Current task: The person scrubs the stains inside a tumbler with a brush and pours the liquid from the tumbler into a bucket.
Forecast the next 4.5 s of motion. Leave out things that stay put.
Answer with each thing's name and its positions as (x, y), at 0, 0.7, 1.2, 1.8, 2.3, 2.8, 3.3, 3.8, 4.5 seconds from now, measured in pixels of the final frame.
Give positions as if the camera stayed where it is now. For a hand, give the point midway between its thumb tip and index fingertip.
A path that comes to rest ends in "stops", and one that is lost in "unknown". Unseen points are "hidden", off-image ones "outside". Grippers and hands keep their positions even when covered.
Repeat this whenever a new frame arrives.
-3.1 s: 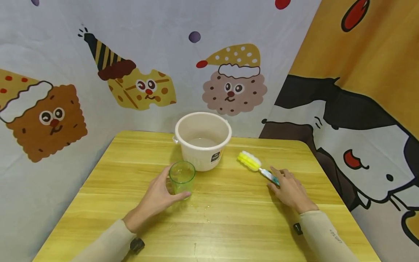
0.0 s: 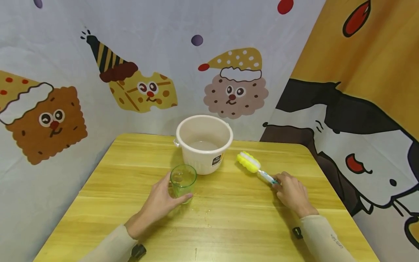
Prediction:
yellow sponge brush with blue and white handle: (262, 173) (266, 164) (267, 159) (265, 156) (259, 156) (251, 159) (244, 162) (239, 165) (230, 168)
right hand: (275, 183) (277, 174) (277, 170) (276, 167) (270, 167) (263, 169) (258, 171) (254, 173) (247, 173)

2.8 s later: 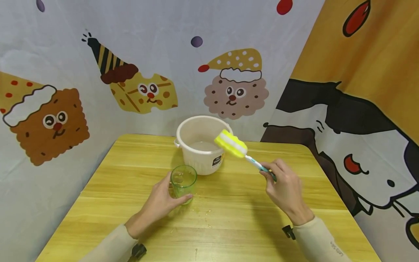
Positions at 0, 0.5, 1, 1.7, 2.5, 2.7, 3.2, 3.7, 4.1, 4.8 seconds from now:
yellow sponge brush with blue and white handle: (251, 159) (244, 162) (239, 165) (230, 169) (223, 170) (222, 170) (218, 169) (218, 168) (216, 167) (213, 163)
right hand: (263, 170) (258, 171) (254, 174) (247, 174) (242, 171) (240, 170) (237, 166) (239, 163) (236, 160) (227, 154)

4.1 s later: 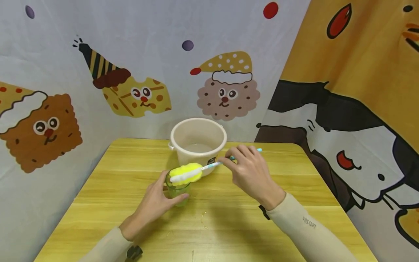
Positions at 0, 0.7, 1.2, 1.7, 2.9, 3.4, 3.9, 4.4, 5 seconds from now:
yellow sponge brush with blue and white handle: (209, 167) (206, 163) (200, 161) (193, 158) (184, 173) stops
right hand: (228, 159) (220, 153) (208, 151) (195, 147) (186, 167) (186, 170) (186, 173) (187, 172) (185, 170)

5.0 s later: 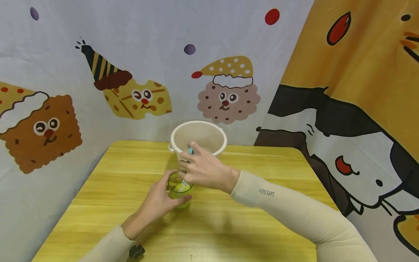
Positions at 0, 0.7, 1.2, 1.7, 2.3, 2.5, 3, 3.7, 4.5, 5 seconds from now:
yellow sponge brush with blue and white handle: (185, 175) (188, 175) (190, 173) (191, 170) (189, 167) (189, 166) (189, 164) (189, 165) (192, 167) (192, 170)
right hand: (186, 172) (187, 173) (193, 171) (190, 168) (190, 166) (190, 165) (192, 163) (193, 163) (197, 166) (194, 169)

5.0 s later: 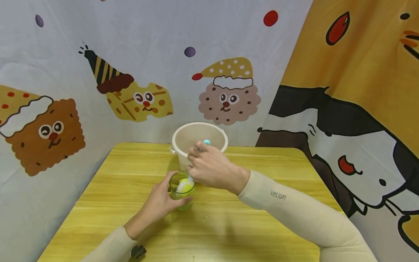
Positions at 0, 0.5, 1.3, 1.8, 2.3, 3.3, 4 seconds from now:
right hand: (195, 169) (197, 171) (196, 175) (193, 172) (189, 169) stops

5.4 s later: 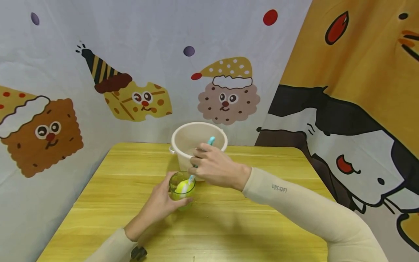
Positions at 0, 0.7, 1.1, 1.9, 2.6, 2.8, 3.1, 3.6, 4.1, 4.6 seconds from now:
yellow sponge brush with blue and white handle: (195, 171) (195, 173) (193, 171) (188, 170) (186, 169) (188, 169) (190, 170) (192, 171) stops
right hand: (195, 170) (197, 173) (193, 171) (185, 170) (186, 171) (187, 171) (188, 172) (189, 173) (189, 174) (193, 174)

